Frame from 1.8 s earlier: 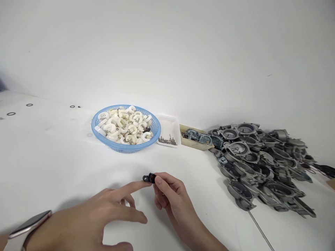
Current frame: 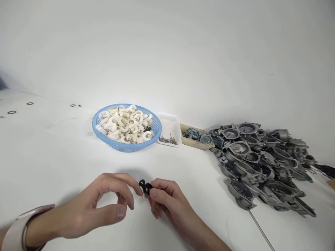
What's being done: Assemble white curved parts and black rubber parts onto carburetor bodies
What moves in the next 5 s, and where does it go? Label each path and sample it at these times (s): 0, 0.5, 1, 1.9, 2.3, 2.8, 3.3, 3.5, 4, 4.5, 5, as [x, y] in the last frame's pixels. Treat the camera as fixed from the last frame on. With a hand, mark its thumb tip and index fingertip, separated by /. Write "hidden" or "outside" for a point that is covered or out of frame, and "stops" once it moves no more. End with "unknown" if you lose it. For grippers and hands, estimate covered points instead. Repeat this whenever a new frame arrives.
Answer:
small black plastic part with eyelet: [146, 187] [146, 184] [146, 184] [140, 192] [141, 191] [141, 192] [141, 192] [142, 190] [140, 191] [140, 189] [140, 187]
left hand: [125, 207]/[132, 203] [112, 204]/[107, 213] [114, 210]/[112, 210] [114, 213]/[117, 208] [113, 214]/[115, 210] [112, 220]/[114, 215] [111, 221]/[115, 216] [111, 211]/[115, 211] [103, 232]/[115, 227] [107, 238]/[109, 228] [113, 239]/[109, 230]
right hand: [148, 191]/[149, 201] [147, 187]/[150, 198] [146, 185]/[150, 196] [142, 195]/[143, 202] [143, 192]/[144, 200] [143, 192]/[143, 199] [143, 194]/[143, 201] [145, 190]/[145, 198] [142, 194]/[142, 200] [142, 191]/[140, 196] [142, 190]/[141, 196]

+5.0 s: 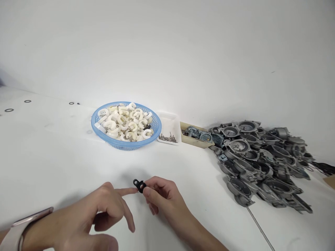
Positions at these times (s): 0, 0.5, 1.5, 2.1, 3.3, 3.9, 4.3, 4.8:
small black plastic part with eyelet: [140, 185] [138, 188] [137, 196] [139, 196] [137, 201] [137, 202] [141, 190] [140, 192]
left hand: [113, 236]/[109, 228] [115, 242]/[113, 231] [110, 239]/[124, 234] [114, 234]/[124, 227] [109, 243]/[120, 237] [112, 240]/[122, 235] [113, 236]/[127, 229] [112, 237]/[123, 231]
right hand: [142, 188]/[141, 194] [141, 188]/[140, 194] [139, 199]/[139, 205] [139, 206]/[140, 209] [139, 209]/[140, 210] [139, 210]/[140, 213] [140, 195]/[144, 203] [139, 198]/[143, 204]

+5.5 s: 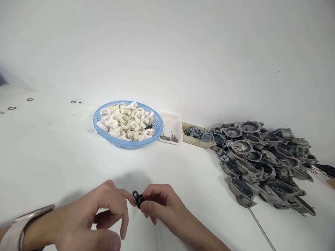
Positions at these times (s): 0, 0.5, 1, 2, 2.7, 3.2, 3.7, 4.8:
small black plastic part with eyelet: [139, 199] [142, 192] [143, 186] [140, 193] [140, 195] [139, 200] [143, 187] [143, 186]
left hand: [110, 242]/[119, 236] [119, 241]/[130, 232] [121, 246]/[130, 232] [125, 250]/[127, 244] [119, 178]/[95, 201] [117, 177]/[96, 201] unknown
right hand: [140, 206]/[140, 209] [142, 197]/[146, 205] [143, 190]/[147, 200] [141, 195]/[144, 203] [142, 195]/[147, 207] [142, 200]/[145, 211] [143, 186]/[147, 201] [143, 186]/[146, 200]

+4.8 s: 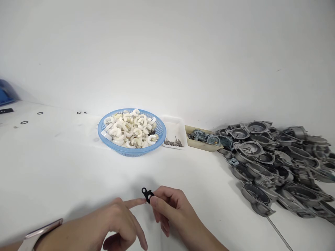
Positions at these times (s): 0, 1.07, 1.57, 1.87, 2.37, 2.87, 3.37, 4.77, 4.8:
small black plastic part with eyelet: [148, 195] [146, 200] [145, 202] [145, 201] [144, 197] [143, 199] [143, 203] [148, 191] [147, 191]
left hand: outside/[104, 249] outside outside outside [130, 241]/[121, 244] [131, 245]/[119, 246] [137, 250]/outside outside outside
right hand: [148, 195]/[152, 211] [147, 200]/[151, 213] [146, 203]/[151, 214] [145, 202]/[150, 213] [144, 198]/[148, 208] [144, 200]/[146, 207] [144, 205]/[148, 214] [148, 191]/[145, 199] [148, 192]/[145, 200]

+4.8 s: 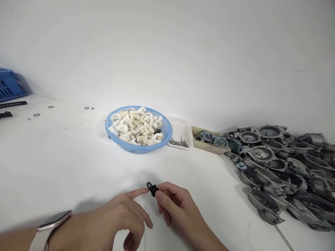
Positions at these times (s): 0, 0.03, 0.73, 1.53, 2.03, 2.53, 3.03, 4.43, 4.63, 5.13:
small black plastic part with eyelet: [153, 189] [153, 189] [147, 204] [159, 185] [160, 183] [161, 182] [160, 184] [155, 192] [155, 194] [156, 198]
left hand: outside outside outside outside/[152, 227] outside/[152, 224] [140, 246]/[148, 228] [137, 243]/[142, 233] [136, 197]/[141, 220] [132, 180]/[139, 212] [129, 170]/[137, 201]
right hand: [154, 189]/[150, 196] [153, 190]/[150, 197] [149, 201]/[150, 210] [162, 181]/[161, 196] [163, 180]/[163, 195] [162, 182]/[163, 195] [162, 183]/[160, 195] [158, 186]/[163, 208] [157, 187]/[162, 210] [157, 189]/[164, 216]

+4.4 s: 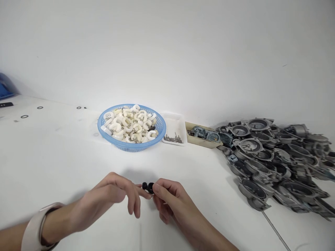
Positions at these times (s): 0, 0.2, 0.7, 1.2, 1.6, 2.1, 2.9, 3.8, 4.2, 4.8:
small black plastic part with eyelet: [149, 188] [149, 189] [150, 193] [150, 192] [153, 185] [155, 178] [156, 178] [155, 178] [155, 179] [151, 185]
left hand: [128, 193]/[133, 215] [124, 177]/[131, 207] [121, 167]/[129, 197] [120, 164]/[128, 194] [122, 192]/[133, 210] [129, 247]/[143, 223] outside/[144, 230] [127, 247]/[141, 225] [128, 245]/[141, 225] [128, 248]/[141, 227]
right hand: [151, 182]/[157, 202] [151, 182]/[156, 204] [150, 185]/[158, 210] [151, 188]/[159, 208] [154, 183]/[159, 199] [155, 179]/[159, 191] [155, 179]/[158, 190] [156, 178]/[158, 190] [155, 177]/[158, 189] [154, 180]/[155, 193]

